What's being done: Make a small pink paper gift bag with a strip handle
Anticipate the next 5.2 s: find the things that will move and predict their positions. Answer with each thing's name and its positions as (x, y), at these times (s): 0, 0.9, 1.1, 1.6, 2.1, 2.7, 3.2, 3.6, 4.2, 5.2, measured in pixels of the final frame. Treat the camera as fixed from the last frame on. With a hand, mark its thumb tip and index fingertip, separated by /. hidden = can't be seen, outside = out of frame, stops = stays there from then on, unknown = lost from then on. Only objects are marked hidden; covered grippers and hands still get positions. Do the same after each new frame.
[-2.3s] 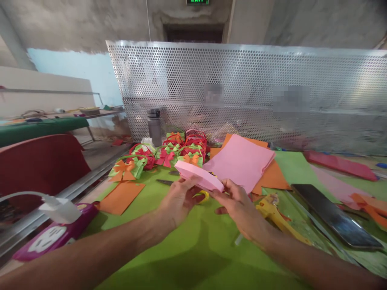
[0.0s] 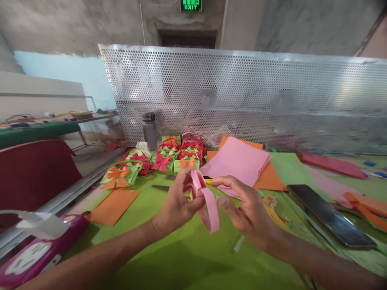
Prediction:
small pink paper bag with strip handle: (203, 195) (208, 193) (211, 193) (202, 193) (200, 191) (202, 191) (209, 190) (205, 190) (204, 196) (206, 202)
left hand: (206, 196)/(199, 171) (194, 179)/(195, 178) (201, 186)/(195, 178) (194, 188)/(188, 179) (194, 189)/(188, 180) (193, 190)/(186, 182) (203, 200)/(197, 181) (193, 187)/(204, 189) (196, 191)/(216, 205) (191, 192)/(214, 200)
right hand: (216, 201)/(211, 183) (218, 189)/(214, 174) (222, 182)/(216, 171) (219, 183)/(225, 163) (212, 212)/(202, 188) (210, 218)/(201, 195) (208, 206)/(210, 211) (213, 202)/(210, 210) (207, 208)/(203, 215) (206, 220)/(203, 229)

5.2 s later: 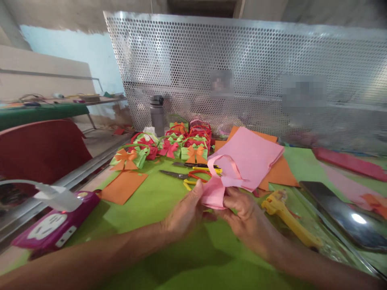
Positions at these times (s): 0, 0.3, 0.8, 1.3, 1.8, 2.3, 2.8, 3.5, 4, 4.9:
left hand: (202, 179)/(225, 189) (212, 189)/(216, 199) (208, 188)/(206, 199) (208, 188)/(206, 198) (211, 191)/(214, 194) (209, 187)/(209, 192) (205, 185)/(207, 191) (210, 194)/(212, 188) stops
right hand: (216, 207)/(212, 216) (218, 199)/(216, 211) (220, 204)/(213, 214) unknown

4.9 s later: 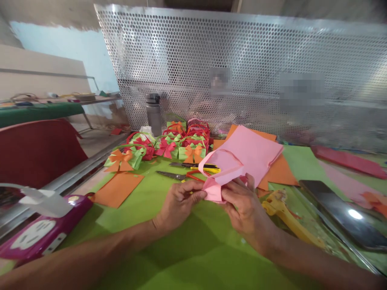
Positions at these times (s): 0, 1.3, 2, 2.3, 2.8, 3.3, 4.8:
left hand: (208, 194)/(212, 192) (207, 195)/(212, 197) (205, 197)/(210, 202) (206, 199)/(211, 203) (206, 201)/(210, 210) (204, 201)/(207, 212) (214, 197)/(213, 196)
right hand: (220, 197)/(221, 207) (213, 202)/(215, 208) unknown

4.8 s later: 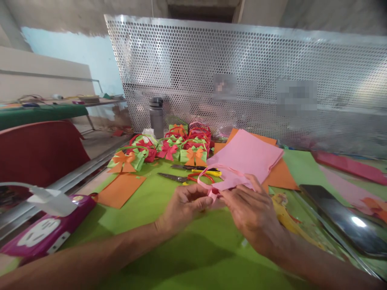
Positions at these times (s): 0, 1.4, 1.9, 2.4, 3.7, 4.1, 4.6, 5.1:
small pink paper bag with strip handle: (218, 193) (217, 193) (214, 194) (214, 191) (214, 194) (216, 197) (217, 201) (213, 198)
left hand: (215, 199)/(215, 199) (218, 205)/(218, 195) (215, 200)/(215, 194) (208, 190)/(204, 189) (205, 187)/(202, 186) (207, 190)/(205, 189) (211, 194)/(211, 193) (210, 195)/(207, 191)
right hand: (228, 196)/(219, 198) (222, 202)/(207, 196) (223, 201)/(212, 197) (221, 201)/(218, 198) (227, 188)/(223, 193) (222, 188)/(225, 191) (225, 191)/(223, 194) (218, 200)/(215, 184)

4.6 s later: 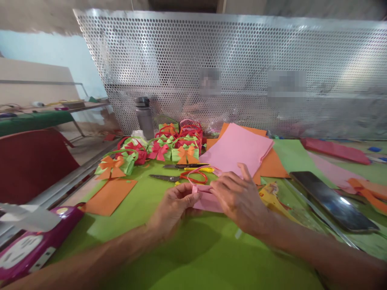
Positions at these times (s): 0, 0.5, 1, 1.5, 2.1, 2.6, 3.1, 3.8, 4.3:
small pink paper bag with strip handle: (208, 198) (204, 196) (206, 200) (205, 204) (212, 203) (211, 200) (211, 199) (208, 206) (210, 207)
left hand: (201, 191)/(202, 190) (201, 192)/(198, 189) (195, 195)/(194, 183) (197, 208)/(200, 204) (192, 204)/(202, 195) (189, 199)/(199, 191) (189, 199)/(197, 190) (196, 205)/(205, 193) (195, 203)/(207, 189)
right hand: (216, 188)/(214, 191) (210, 197)/(206, 181) (216, 197)/(206, 186) (213, 205)/(206, 197) (231, 180)/(234, 184) (231, 194)/(230, 196) (234, 206)/(223, 191) (227, 213)/(216, 205) (231, 215)/(221, 209)

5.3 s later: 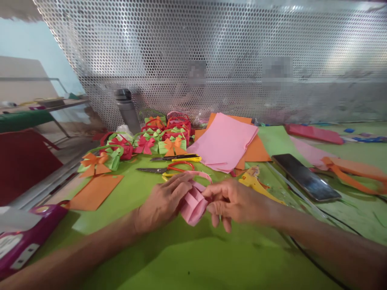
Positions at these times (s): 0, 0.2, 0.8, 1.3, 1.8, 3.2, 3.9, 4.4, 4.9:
left hand: (187, 196)/(194, 188) (190, 196)/(198, 188) (187, 194)/(195, 187) (190, 197)/(196, 187) (190, 199)/(196, 189) (189, 199)/(189, 200) (185, 197)/(185, 200) (184, 198)/(185, 201) (188, 201)/(189, 202)
right hand: (205, 211)/(199, 216) (207, 218)/(203, 223) (209, 216)/(204, 221) (199, 226)/(193, 228) (200, 226)/(191, 229) (214, 204)/(212, 209) (210, 218)/(213, 211) (216, 205)/(215, 210) unknown

